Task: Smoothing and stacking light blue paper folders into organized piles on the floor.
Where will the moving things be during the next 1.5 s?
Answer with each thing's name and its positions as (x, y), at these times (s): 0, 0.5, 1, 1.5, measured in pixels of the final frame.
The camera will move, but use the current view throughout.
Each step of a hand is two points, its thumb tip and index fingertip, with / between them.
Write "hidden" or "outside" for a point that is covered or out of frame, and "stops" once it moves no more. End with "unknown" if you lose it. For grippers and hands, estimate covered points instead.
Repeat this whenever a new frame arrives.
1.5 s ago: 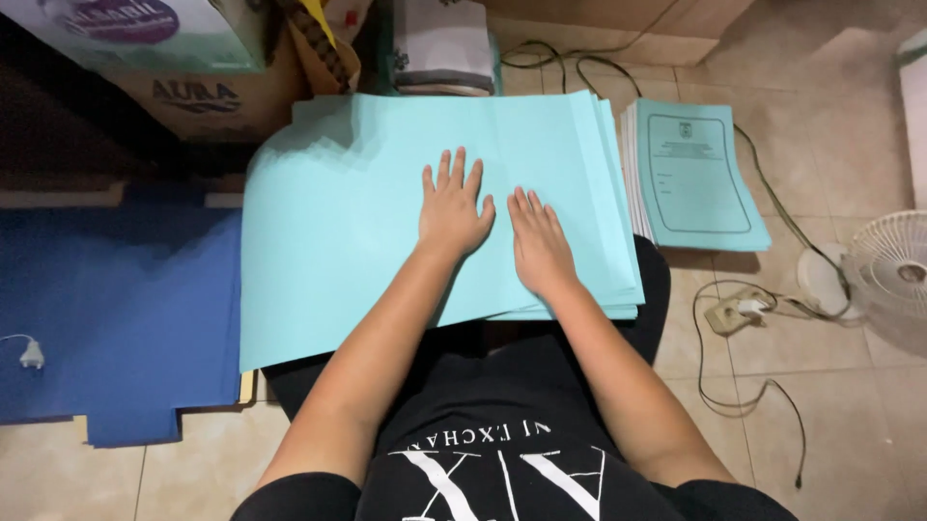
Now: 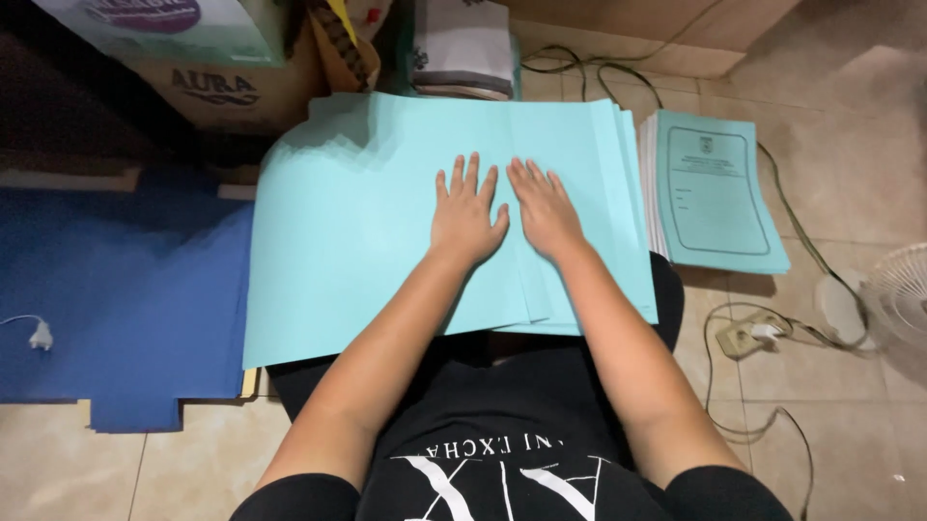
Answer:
right hand: (525, 198)/(508, 168) (517, 173)/(501, 142) (530, 222)/(520, 190) (510, 140)/(501, 112)

